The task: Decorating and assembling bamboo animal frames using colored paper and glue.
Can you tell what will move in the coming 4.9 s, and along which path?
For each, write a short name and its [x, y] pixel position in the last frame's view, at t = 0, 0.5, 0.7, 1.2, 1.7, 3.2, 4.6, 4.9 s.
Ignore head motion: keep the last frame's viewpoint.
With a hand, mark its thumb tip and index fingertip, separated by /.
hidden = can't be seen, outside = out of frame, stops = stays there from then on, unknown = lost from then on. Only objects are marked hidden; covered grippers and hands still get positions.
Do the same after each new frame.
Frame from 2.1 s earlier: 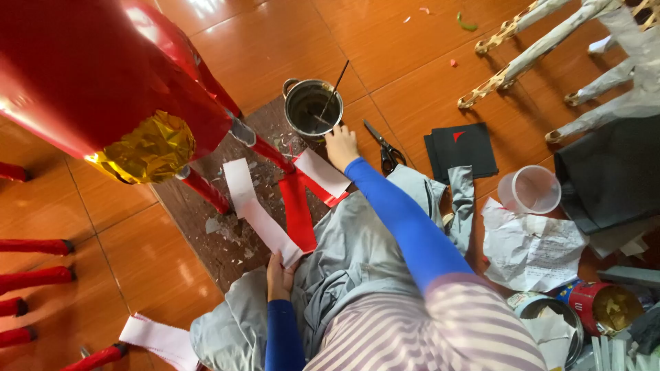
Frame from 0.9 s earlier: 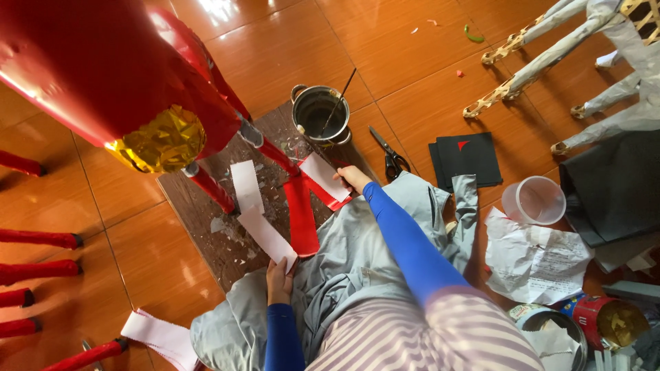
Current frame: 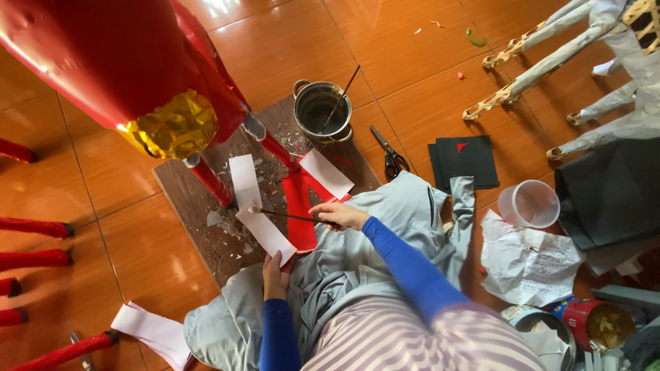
thin glue brush: [291, 215] [296, 227] [303, 222] [260, 225] [308, 261] [333, 140] hidden hidden
long red paper strip with white back: [266, 233] [271, 234] [274, 236] [271, 240] [270, 237] [279, 238] [160, 125] [165, 119]
left hand: [278, 248]/[276, 239] [281, 251]/[281, 241] [280, 252]/[283, 245] [281, 258]/[286, 251] [275, 255]/[282, 247] [265, 242]/[271, 228] [98, 180]/[96, 162] [107, 146]/[85, 129]
right hand: [318, 216]/[308, 214] [318, 233]/[315, 229] [322, 226]/[319, 222] [281, 228]/[278, 228] [331, 263]/[321, 259] [355, 162]/[348, 149] [217, 94]/[197, 89] [209, 96]/[184, 86]

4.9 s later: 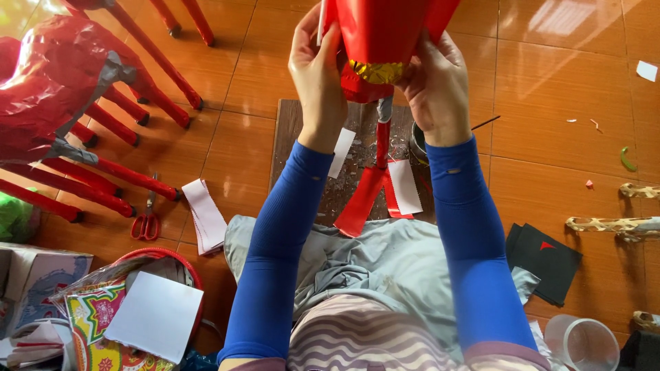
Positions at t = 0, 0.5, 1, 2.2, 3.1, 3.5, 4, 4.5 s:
long red paper strip with white back: [382, 31] [380, 34] [378, 37] [386, 35] [389, 37] [391, 36] [387, 44] [387, 44]
left hand: [331, 25]/[326, 5] [343, 15]/outside [357, 20]/[358, 0] [325, 6]/[365, 9] [327, 9]/outside [326, 20]/[359, 1] [312, 9]/outside [386, 134]/[371, 118]
right hand: [426, 32]/[413, 15] [410, 21]/[396, 13] [389, 29]/[375, 29] [448, 40]/outside [369, 56]/[442, 24] [444, 60]/[458, 19] [471, 85]/[478, 38] [474, 230]/[462, 217]

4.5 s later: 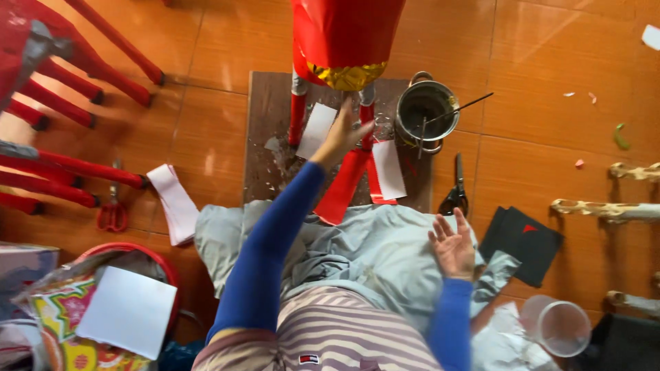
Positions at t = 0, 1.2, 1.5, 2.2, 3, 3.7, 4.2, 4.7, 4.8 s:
red paper horse: [342, 39] [344, 124] [353, 134] [368, 105] stops
short red paper strip with white back: [316, 131] [316, 131] [316, 131] [316, 131] [316, 131] [311, 135] [309, 138] [300, 137] [298, 137]
left hand: [371, 122]/[355, 103] [297, 188]/[293, 157] [297, 188]/[293, 168] [303, 222]/[296, 207] [326, 216]/[328, 216] [337, 215]/[336, 214] [335, 216]/[336, 215] [330, 208]/[336, 212] [316, 201]/[330, 205]
right hand: [459, 221]/[447, 208] [374, 178]/[375, 174] [380, 176]/[380, 176] [377, 217]/[380, 212] [366, 215]/[366, 211] [339, 174]/[340, 172] [329, 174]/[330, 169] [351, 168]/[353, 170] [335, 208]/[332, 201]

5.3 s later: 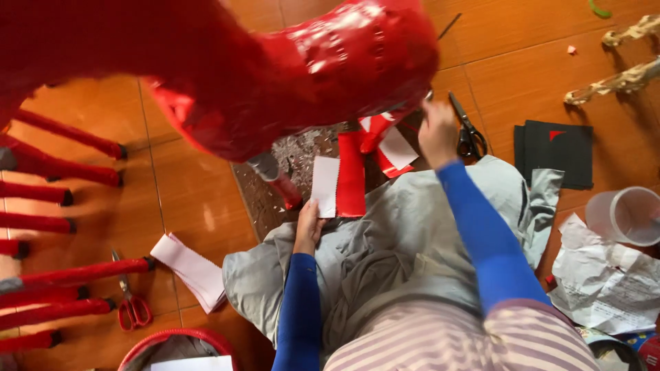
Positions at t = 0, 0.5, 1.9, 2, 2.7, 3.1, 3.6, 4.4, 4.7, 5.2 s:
thin glue brush: hidden [413, 85] [318, 186] [313, 185] [311, 184] [335, 168] [353, 221] [439, 102] [443, 79] [443, 79]
short red paper strip with white back: [325, 187] [334, 177] [306, 195] [305, 196] [308, 194] [311, 191] [311, 183] [322, 185] [334, 186] [382, 194]
left hand: [318, 199]/[322, 193] [318, 199]/[318, 191] [323, 202]/[324, 194] [324, 203]/[324, 196] [322, 202]/[326, 201] [320, 203]/[325, 200] [317, 200]/[325, 195] [316, 194]/[326, 187] [314, 187]/[325, 180] [340, 206]/[352, 209]
right hand: [425, 116]/[423, 104] [416, 105]/[413, 90] [351, 195]/[340, 188] [348, 193]/[336, 187] [344, 198]/[333, 189] [363, 186]/[354, 175] [387, 234]/[374, 225] [447, 114]/[442, 99] [417, 121]/[412, 119] [356, 189]/[342, 191]

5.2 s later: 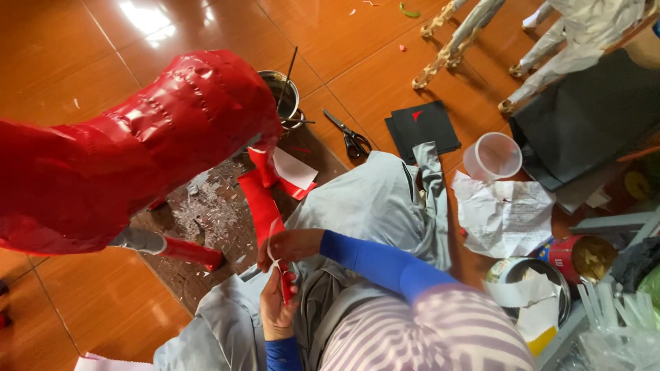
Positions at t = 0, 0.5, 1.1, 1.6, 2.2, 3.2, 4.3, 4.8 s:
short red paper strip with white back: [276, 258] [277, 251] [213, 227] [202, 228] [196, 250] [186, 251] [168, 242] [176, 243]
left hand: [271, 270]/[283, 267] [252, 289]/[267, 275] [205, 308]/[201, 281] [202, 248]/[162, 252] [200, 239]/[180, 244] [191, 269]/[186, 277] [184, 233]/[166, 225] [174, 243]/[160, 228]
right hand: [270, 252]/[259, 260] [278, 228]/[276, 238] [223, 234]/[218, 228] [207, 240]/[196, 237] [191, 247]/[180, 239] [183, 273]/[179, 241] [178, 237]/[179, 228] [174, 255]/[162, 229]

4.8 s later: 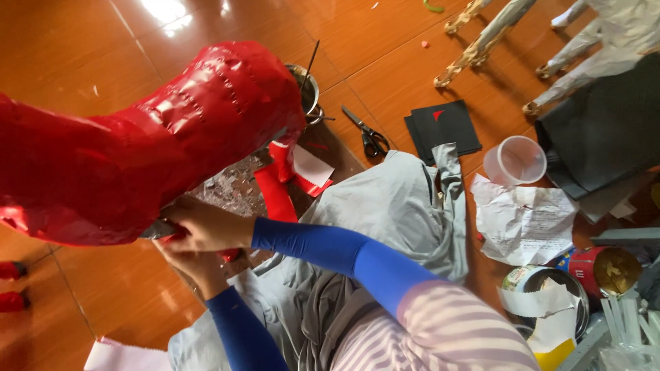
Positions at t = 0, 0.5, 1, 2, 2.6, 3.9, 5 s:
red paper horse: [165, 144] [165, 144] [165, 144] [195, 144] [81, 142] [123, 194] [123, 194]
short red paper strip with white back: [172, 235] [179, 248] [197, 240] [203, 243] outside hidden hidden
left hand: [169, 237]/[155, 219] [186, 227]/[171, 225] [233, 246]/[187, 246] [235, 250]/[207, 249] [81, 344]/outside outside outside/[214, 369]
right hand: [168, 249]/[157, 221] [178, 245]/[165, 230] [295, 216]/[289, 210] [280, 188]/[278, 179] [223, 227]/[212, 225] outside outside

